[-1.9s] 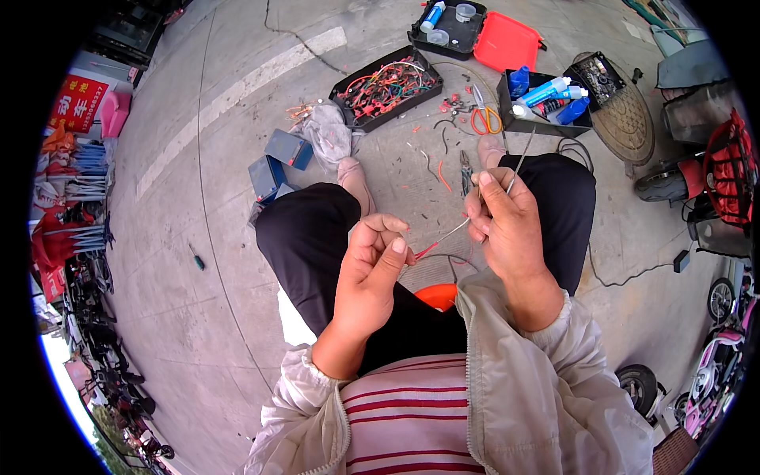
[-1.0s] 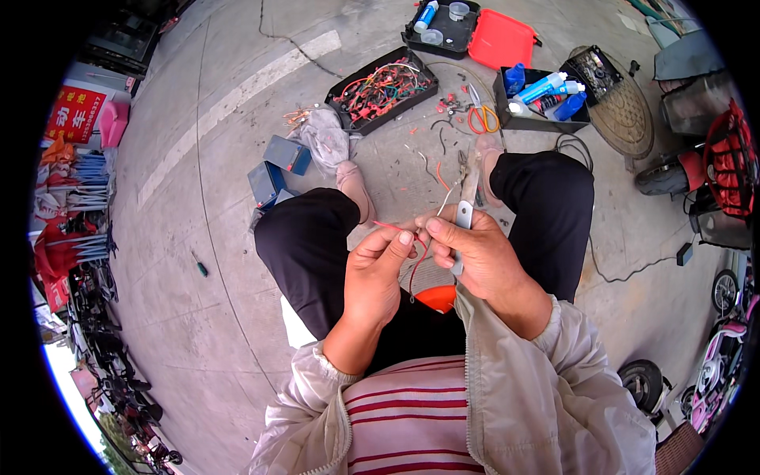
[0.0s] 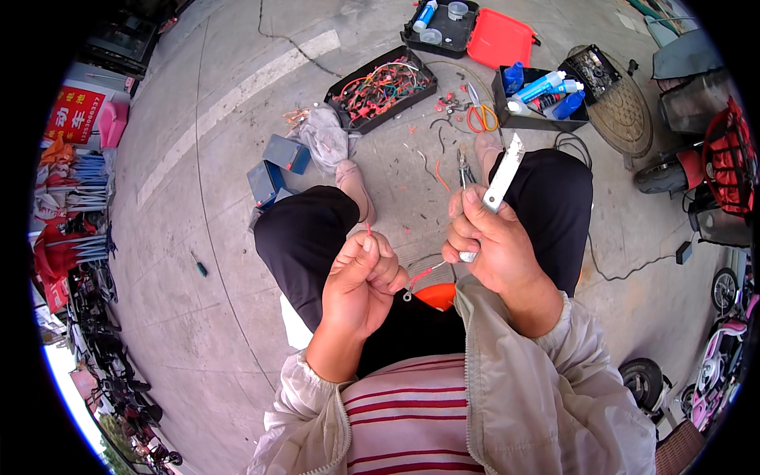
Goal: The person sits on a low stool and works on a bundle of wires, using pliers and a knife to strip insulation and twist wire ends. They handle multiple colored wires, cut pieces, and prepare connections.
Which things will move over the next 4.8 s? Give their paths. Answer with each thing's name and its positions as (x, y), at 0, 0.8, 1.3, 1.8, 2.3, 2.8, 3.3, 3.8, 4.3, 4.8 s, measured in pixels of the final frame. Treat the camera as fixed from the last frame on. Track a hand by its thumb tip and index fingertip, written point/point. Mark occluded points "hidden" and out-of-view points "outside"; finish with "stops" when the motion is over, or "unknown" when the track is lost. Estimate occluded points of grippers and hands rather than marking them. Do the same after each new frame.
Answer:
silver utility knife: (493, 199) (481, 204) (474, 245) (529, 207) (461, 225) (479, 225) (466, 235) (450, 256) (464, 230) (443, 280)
thin bare wire with ring terminal: (445, 261) (450, 232) (431, 233) (501, 190) (392, 215) (399, 248) (426, 250) (422, 246) (433, 260) (422, 267)
red insulation strip: (401, 277) (416, 283) (428, 316) (381, 286) hidden hidden hidden hidden hidden hidden
left hand: (364, 240)/(381, 254) (419, 279)/(423, 271) (427, 322)/(425, 313) (394, 300)/(397, 276) (368, 199)/(389, 205) (364, 209)/(387, 213) (413, 254)/(427, 254) (421, 271)/(424, 245) (413, 261)/(423, 248) (417, 266)/(423, 270)
right hand: (474, 190)/(461, 211) (462, 199)/(430, 203) (448, 250)/(436, 262) (511, 201)/(491, 209) (443, 237)/(426, 237) (445, 239)/(440, 236) (438, 247)/(431, 214) (447, 253)/(445, 236) (443, 240)/(450, 255) (451, 266)/(438, 249)

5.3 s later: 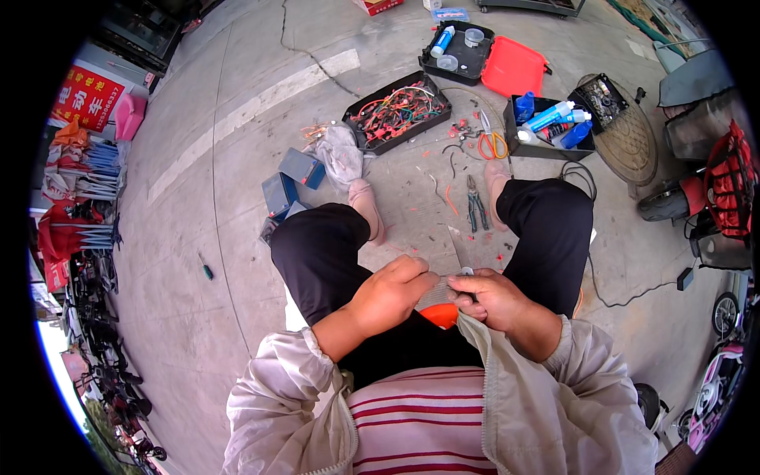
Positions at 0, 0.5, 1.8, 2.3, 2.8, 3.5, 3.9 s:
silver utility knife: (463, 273) (443, 306) (465, 274) (464, 282) (460, 145) (446, 123) (457, 119)
thin bare wire with ring terminal: (442, 279) (433, 291) (430, 294) (424, 278) (410, 154) (395, 142) (315, 136)
left hand: (424, 289)/(438, 278) (430, 301)/(438, 298) (392, 295)/(407, 284) (397, 281)/(401, 286) (385, 161)/(390, 163) (385, 144)/(388, 146) (315, 137)/(317, 140)
right hand: (452, 279)/(452, 296) (460, 296)/(449, 284) (451, 288)/(452, 306) (455, 283)/(453, 268) (435, 157)/(438, 138) (439, 122)/(438, 132) (450, 119)/(445, 127)

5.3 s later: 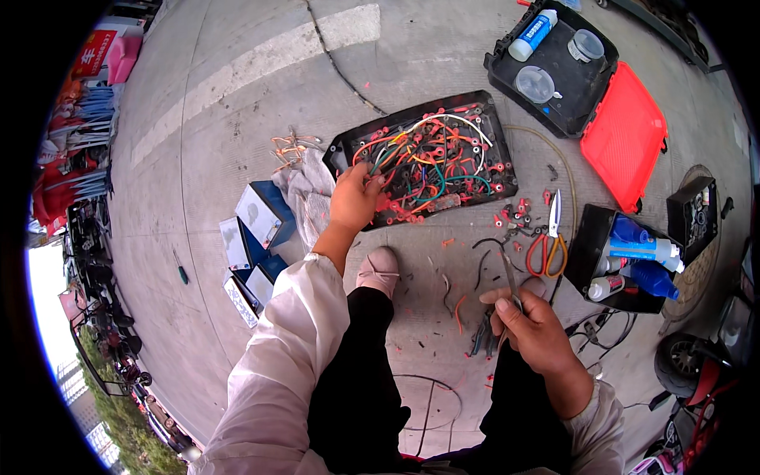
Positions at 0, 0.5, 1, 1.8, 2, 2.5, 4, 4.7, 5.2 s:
silver utility knife: (515, 299) (513, 297) (514, 299) (535, 328) (532, 327) (541, 320) (579, 289) (576, 285) (572, 284)
left hand: (380, 181)/(374, 172) (381, 188)/(377, 179) (367, 195)/(364, 183) (324, 334)/(317, 328) (380, 366)/(381, 342) (394, 379)/(399, 366) (345, 244)/(340, 230) (377, 167)/(380, 132) (377, 152)/(371, 131)
right hand: (501, 302)/(487, 301) (501, 303)/(484, 300) (502, 303)/(487, 304) (523, 331)/(504, 332) (521, 328)/(501, 331) (530, 320)/(510, 321) (577, 279)/(562, 275) (573, 278)/(560, 275) (569, 277)/(556, 277)

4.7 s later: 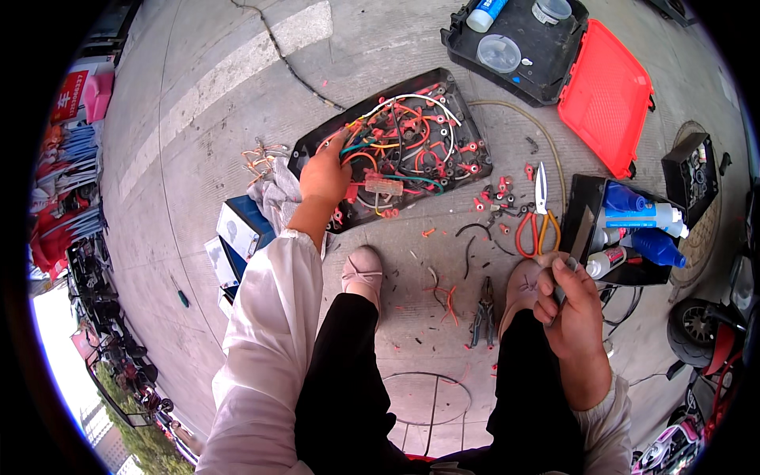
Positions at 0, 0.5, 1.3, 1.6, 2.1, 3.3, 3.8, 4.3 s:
silver utility knife: (566, 268) (562, 268) (551, 269) stops
white cable with red and black terminal caps: hidden hidden hidden hidden hidden (378, 204) (377, 204) (304, 193)
left hand: (345, 165)/(343, 129) (339, 150)/(329, 129) (325, 154)/(357, 151) (357, 160)/(364, 168) (388, 207)/(395, 174) (362, 184)/(359, 195) (374, 214)/(369, 216) (241, 174)/(251, 176)
right hand: (562, 261)/(547, 259) (558, 260)/(543, 261) (546, 261)/(531, 263) stops

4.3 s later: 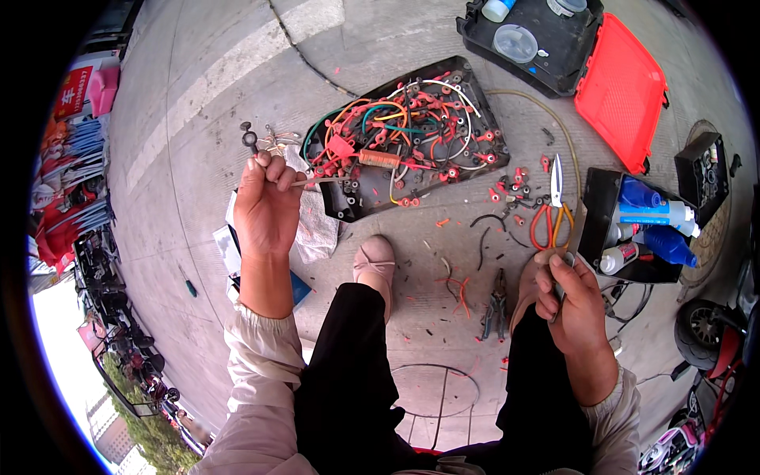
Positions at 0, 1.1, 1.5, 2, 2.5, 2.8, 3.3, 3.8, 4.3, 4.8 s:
silver utility knife: (565, 264) (560, 264) (558, 264) (558, 265) (535, 267) (534, 261) (532, 266) (536, 293) (548, 292) (546, 283)
white cable with red and black terminal caps: (318, 180) (344, 214) (346, 214) (367, 278) (376, 312) (382, 307) (374, 338) (494, 359) (501, 353) (491, 315)
left hand: (252, 160)/(263, 162) (291, 193)/(303, 188) (294, 190)/(306, 183) (315, 183)/(334, 184) (480, 281)/(486, 305) (483, 279)/(495, 276) (481, 281)/(485, 282) (496, 298)/(490, 296) (497, 296)/(493, 292) (486, 269)/(489, 258)
right hand: (559, 258)/(543, 258) (552, 258)/(536, 260) (550, 258)/(535, 261) (544, 263)/(533, 262) (502, 279)/(499, 279) (512, 267)/(510, 271) (498, 278)/(506, 270) (508, 285)/(520, 266) (510, 282)/(520, 268) (508, 278)/(519, 249)

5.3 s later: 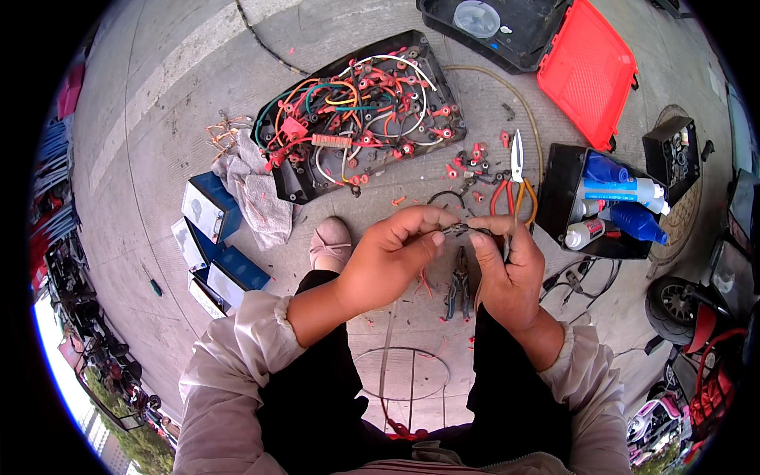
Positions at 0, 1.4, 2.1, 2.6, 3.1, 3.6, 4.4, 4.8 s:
silver utility knife: (508, 240) (515, 219) (502, 224) (443, 274) (432, 274) stops
white cable with red and black terminal caps: (389, 332) (356, 306) (356, 314) (364, 276) (362, 276) (368, 280) (411, 262) (419, 270)
dark-handled pliers: (458, 285) (458, 285) (458, 285) (458, 285) (455, 267) (436, 210) stops
scissors with orange and yellow handles: (517, 184) (517, 184) (517, 184) (517, 184) (517, 184) (512, 183) (473, 267) (491, 244)
left hand: (441, 240)/(455, 223) (435, 257)/(450, 255) (442, 254)/(452, 263) (393, 212)/(402, 218) (386, 211)/(397, 217) (380, 210)/(392, 212) (427, 212)/(432, 219) (450, 226)/(460, 230)
right hand: (475, 237)/(478, 225) (494, 214)/(484, 219) (482, 220)/(472, 228) (445, 278)/(452, 271) (462, 267)/(469, 256) (491, 207)/(512, 195) (463, 271)/(462, 291) (482, 240)/(469, 274)

